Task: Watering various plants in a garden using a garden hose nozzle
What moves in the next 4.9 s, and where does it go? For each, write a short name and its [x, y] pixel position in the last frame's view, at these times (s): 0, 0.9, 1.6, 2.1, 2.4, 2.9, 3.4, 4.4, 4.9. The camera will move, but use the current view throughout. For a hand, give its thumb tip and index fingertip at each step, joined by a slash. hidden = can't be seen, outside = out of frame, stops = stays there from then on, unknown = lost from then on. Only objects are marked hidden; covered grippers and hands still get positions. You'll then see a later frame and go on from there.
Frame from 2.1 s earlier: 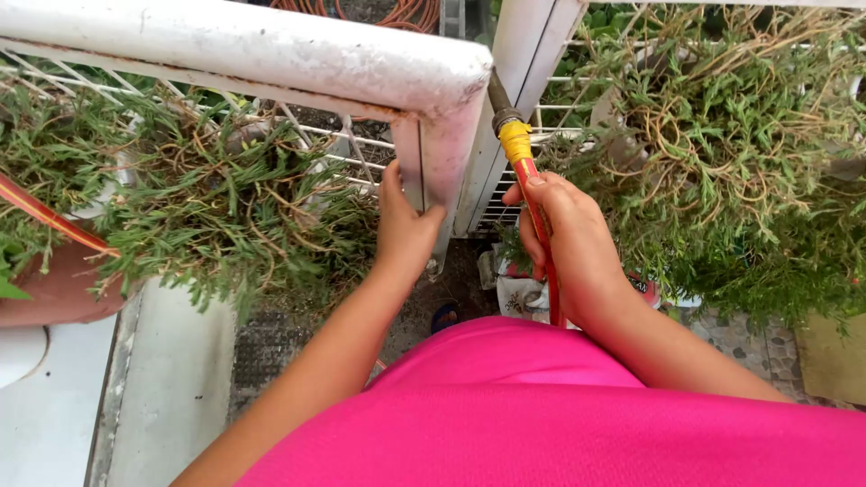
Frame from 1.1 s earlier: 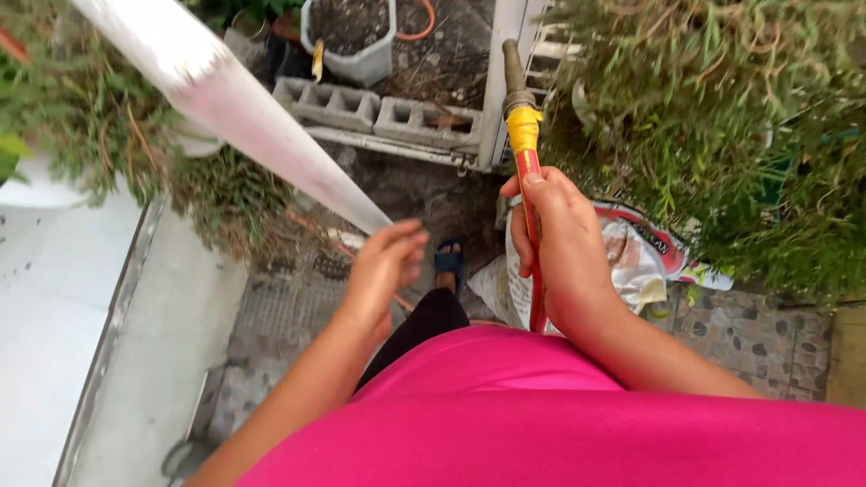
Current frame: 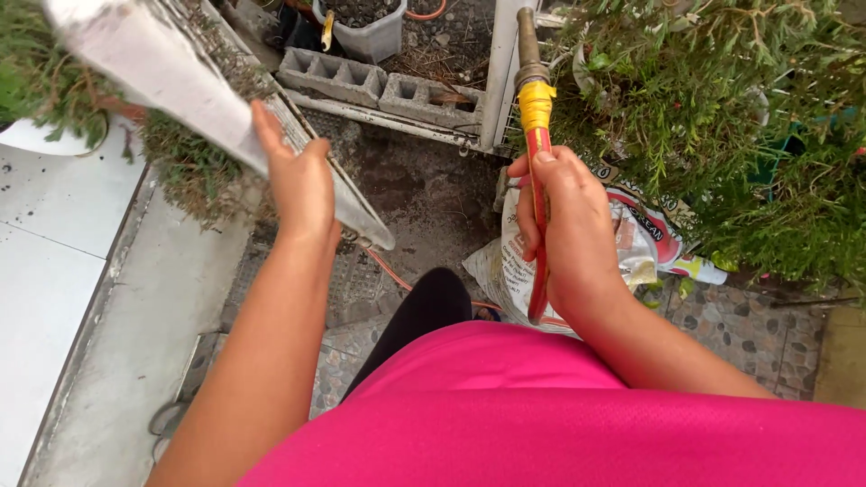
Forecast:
orange garden hose with metal nozzle: [536, 104] [585, 134] [715, 115] [722, 104] [740, 154] outside [810, 267] outside outside
white metal mesh gate: [203, 95] [199, 205] outside stops
left hand: [328, 142]/[247, 105] [436, 126]/[397, 71] [501, 171]/[507, 167] [566, 182]/[559, 186] [619, 207]/[614, 216] [752, 261]/[711, 323] [692, 337]/[690, 369] outside/[780, 278] outside/[780, 295]
right hand: [541, 159]/[511, 177] [585, 184]/[548, 198] [699, 137]/[658, 153] [700, 134]/[663, 144] [722, 174]/[680, 177] outside/[850, 220] [799, 273]/[754, 263] outside/[851, 266] [860, 300]/[824, 282]

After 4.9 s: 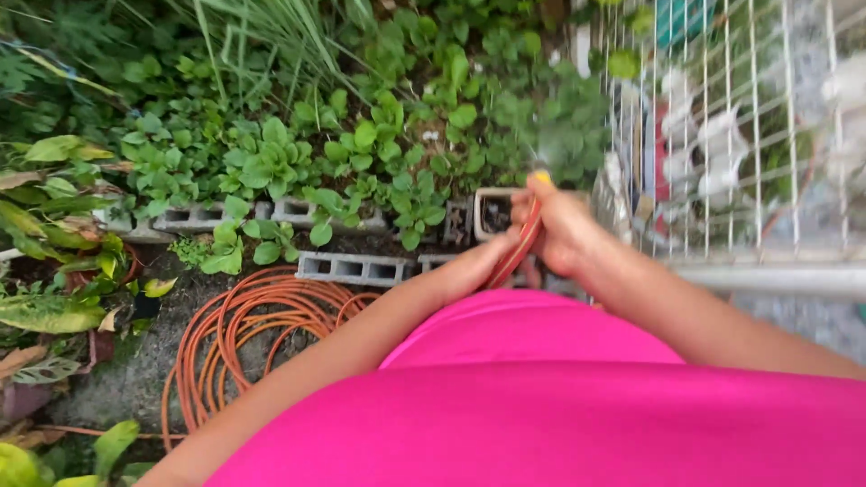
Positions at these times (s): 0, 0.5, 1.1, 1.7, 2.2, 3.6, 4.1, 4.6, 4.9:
orange garden hose with metal nozzle: [540, 181] [540, 202] [565, 199] [573, 228] [582, 231] [570, 218] [548, 241] [546, 254] [556, 269]
left hand: [531, 231]/[535, 268] [552, 252]/[551, 289] [594, 261]/[583, 285] [589, 285]/[579, 295] [606, 290]/[586, 304] [590, 254]/[593, 268] [568, 277]/[573, 290] [551, 277]/[554, 298] [568, 294]/[555, 314]
right hand: [531, 180]/[518, 200] [532, 208]/[518, 224] [555, 212]/[546, 230] [564, 243]/[556, 259] [572, 247]/[564, 262] [559, 218]/[572, 226] [546, 223]/[551, 219] [542, 216]/[550, 233] [549, 225]/[552, 239]

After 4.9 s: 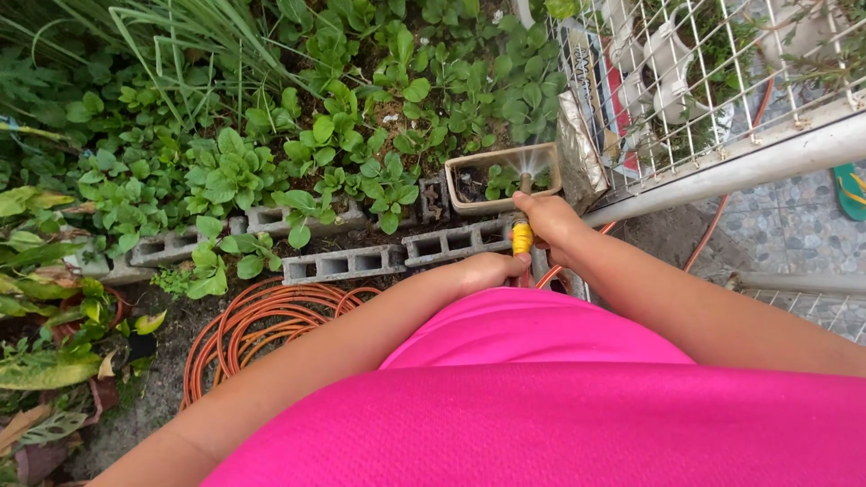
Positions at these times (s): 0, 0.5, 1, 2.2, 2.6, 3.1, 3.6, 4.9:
orange garden hose with metal nozzle: [521, 237] [515, 231] [503, 191] [550, 186] [559, 187] [552, 185] [539, 182] [526, 214]
left hand: [537, 260]/[529, 282] [531, 251]/[529, 273] [517, 204]/[524, 230] [568, 216]/[575, 230] [574, 219]/[579, 234] [566, 217]/[574, 232] [547, 205]/[561, 218] [548, 248]/[551, 259]
right hand: [506, 194]/[514, 208] [504, 186]/[498, 214] [517, 208]/[515, 241] [558, 238]/[551, 245] [565, 234]/[550, 253] [558, 234]/[548, 247] [532, 237]/[529, 247] [508, 173]/[506, 199]

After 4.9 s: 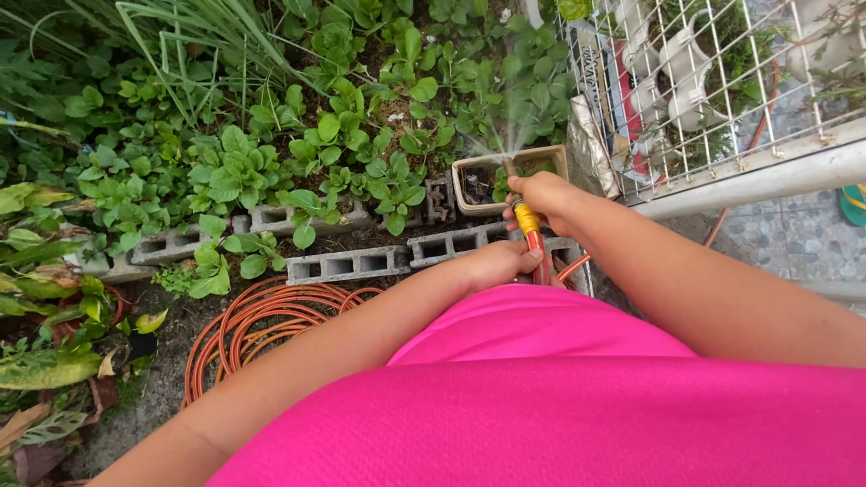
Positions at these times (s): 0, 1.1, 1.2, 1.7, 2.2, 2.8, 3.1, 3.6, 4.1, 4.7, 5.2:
orange garden hose with metal nozzle: [526, 218] [536, 215] [536, 215] [527, 204] [532, 177] [542, 119] [523, 132] [517, 141] [509, 153] [504, 120] [505, 73]
left hand: [548, 253]/[551, 263] [549, 251]/[557, 263] [552, 252]/[558, 264] [543, 232]/[553, 244] [542, 202]/[546, 215] [548, 145]/[566, 160] [537, 156]/[554, 168] [527, 168]/[546, 176] [522, 174]/[539, 184] [520, 153]/[536, 157] [521, 121]/[537, 125]
right hand: [509, 177]/[507, 203] [524, 174]/[518, 199] [524, 176]/[517, 200] [523, 184]/[518, 204] [531, 192]/[528, 244] [543, 189]/[533, 204] [530, 196]/[520, 209] [519, 210]/[508, 204] [523, 211]/[511, 212] [518, 195]/[503, 198] [519, 173]/[506, 167]

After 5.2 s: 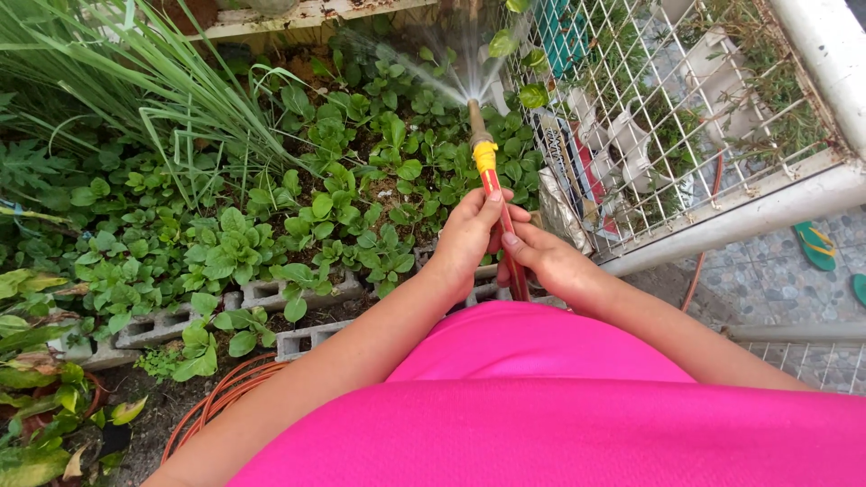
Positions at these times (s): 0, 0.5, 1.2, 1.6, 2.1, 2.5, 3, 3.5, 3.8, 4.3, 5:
orange garden hose with metal nozzle: [484, 156] [484, 150] [459, 117] [426, 110] [395, 124] [379, 130] [366, 143] [398, 129] [442, 129] [494, 163] [502, 192]
left hand: [500, 194]/[515, 196] [498, 191]/[511, 192] [475, 161]/[490, 160] [449, 152]/[464, 152] [423, 160]/[436, 161] [408, 167]/[421, 167] [398, 177]/[412, 174] [420, 163]/[438, 166] [456, 166]/[473, 169] [504, 202]/[513, 214] [513, 204]/[527, 235]
right hand: [504, 237]/[492, 232] [499, 236]/[487, 232] [481, 208]/[465, 202] [470, 189]/[448, 199] [451, 197]/[431, 207] [436, 198]/[415, 209] [431, 204]/[410, 214] [453, 203]/[432, 211] [470, 207]/[453, 223] [509, 139]/[507, 156] [483, 138]/[473, 168]

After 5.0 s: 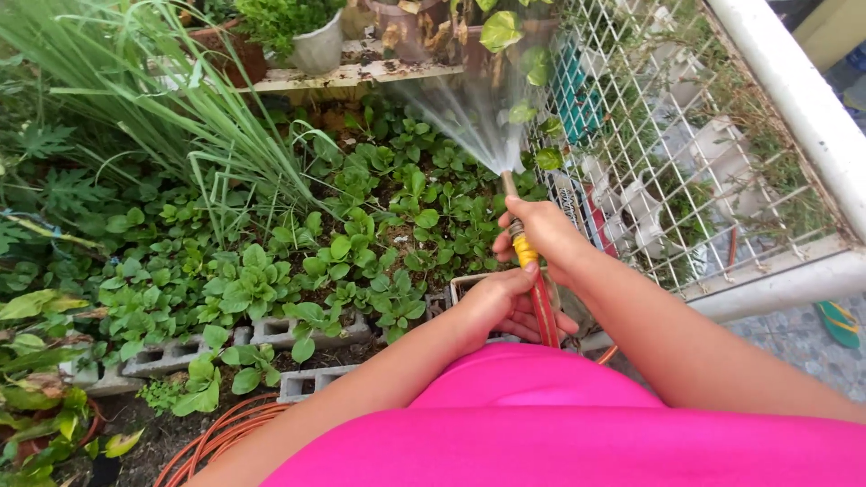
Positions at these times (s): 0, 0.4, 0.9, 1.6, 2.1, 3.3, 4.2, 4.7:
orange garden hose with metal nozzle: [525, 249] [538, 250] [542, 253] [538, 267] [537, 268] [537, 265] [540, 268] [556, 252]
left hand: [537, 261]/[549, 291] [546, 264]/[559, 297] [548, 267]/[560, 300] [548, 282]/[557, 310] [547, 282]/[558, 313] [544, 280]/[555, 310] [549, 284]/[560, 313] [569, 269]/[585, 299]
right hand: [508, 198]/[498, 224] [529, 196]/[508, 218] [532, 192]/[516, 215] [523, 214]/[530, 224] [535, 217]/[520, 231] [532, 216]/[507, 230] [530, 217]/[510, 234] [542, 203]/[513, 219]

